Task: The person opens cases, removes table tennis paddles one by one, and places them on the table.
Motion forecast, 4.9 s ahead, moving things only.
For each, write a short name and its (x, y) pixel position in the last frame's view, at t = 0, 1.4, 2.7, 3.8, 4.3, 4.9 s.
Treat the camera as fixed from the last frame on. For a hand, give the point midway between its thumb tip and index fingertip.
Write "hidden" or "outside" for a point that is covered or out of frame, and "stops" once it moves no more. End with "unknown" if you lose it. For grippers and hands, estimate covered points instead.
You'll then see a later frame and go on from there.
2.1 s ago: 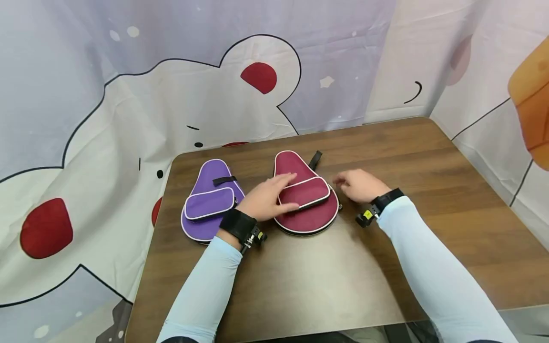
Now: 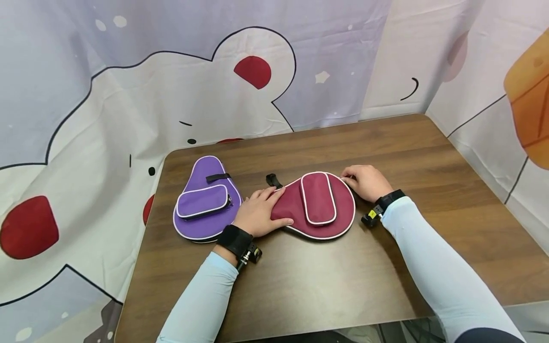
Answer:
maroon paddle case: (310, 206) (301, 194) (292, 191) (293, 191) (299, 198) (299, 198)
left hand: (291, 204) (282, 201) (280, 212) (280, 206) (302, 205) (297, 191)
right hand: (344, 180) (345, 182) (337, 182) (334, 181) (333, 176) (332, 176)

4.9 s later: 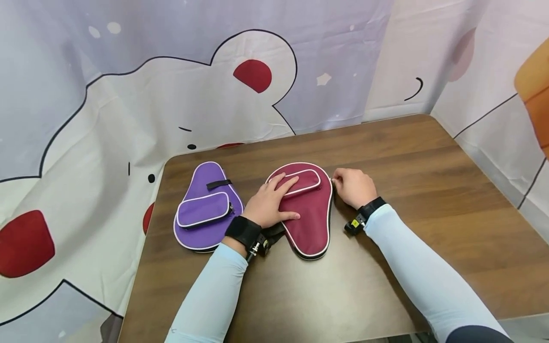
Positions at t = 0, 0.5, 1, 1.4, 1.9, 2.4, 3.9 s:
maroon paddle case: (303, 204) (302, 203) (299, 199) (297, 198) (295, 196) (295, 196) (290, 192)
left hand: (301, 197) (300, 195) (296, 190) (295, 189) (293, 188) (293, 187) (283, 184)
right hand: (336, 180) (338, 185) (335, 189) (332, 194) (331, 198) (330, 201) (326, 204)

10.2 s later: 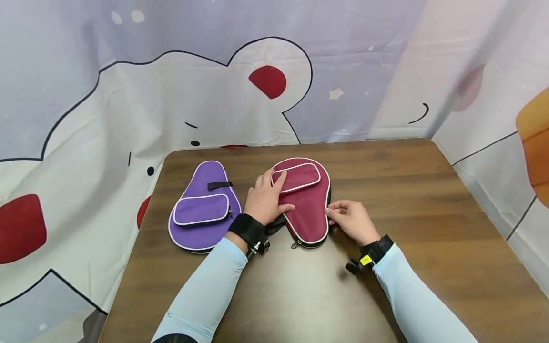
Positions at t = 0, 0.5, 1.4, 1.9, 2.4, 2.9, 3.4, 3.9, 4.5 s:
maroon paddle case: (303, 198) (302, 197) (296, 194) (292, 194) (285, 197) (285, 200) (285, 206) stops
left hand: (292, 189) (293, 204) (280, 207) (278, 204) (280, 199) (277, 199) (265, 205) stops
right hand: (328, 211) (329, 210) (317, 210) (308, 211) (291, 215) (285, 220) (317, 207) (318, 221) (316, 222)

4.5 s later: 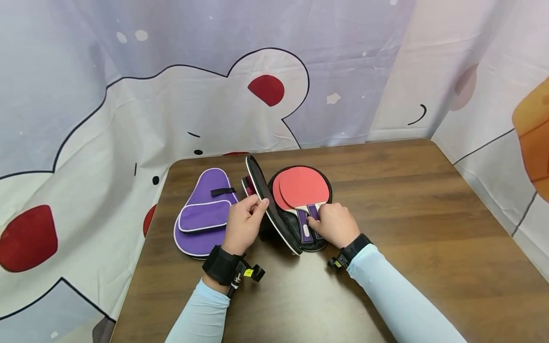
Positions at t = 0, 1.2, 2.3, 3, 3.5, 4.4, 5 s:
red table tennis paddle: (306, 191) (317, 187) (356, 180) (390, 173) (412, 169) stops
right hand: (318, 224) (332, 218) (369, 210) (403, 203) (425, 197) stops

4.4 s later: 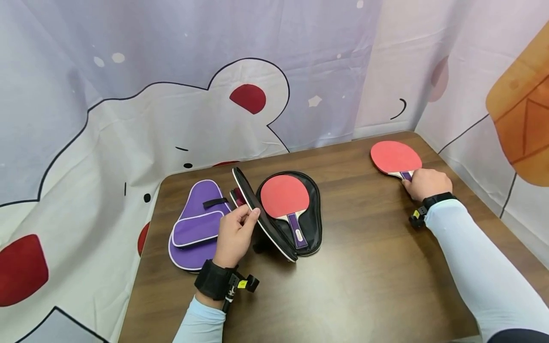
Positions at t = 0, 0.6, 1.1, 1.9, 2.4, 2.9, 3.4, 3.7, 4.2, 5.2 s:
red table tennis paddle: (286, 200) (286, 200) (286, 200) (286, 200) (286, 200) (281, 201) (280, 201) (281, 201) (281, 198) (304, 182)
right hand: (417, 186) (415, 187) (412, 185) (347, 204) (326, 212) (299, 230) (296, 233) (296, 233) (298, 229) (320, 210)

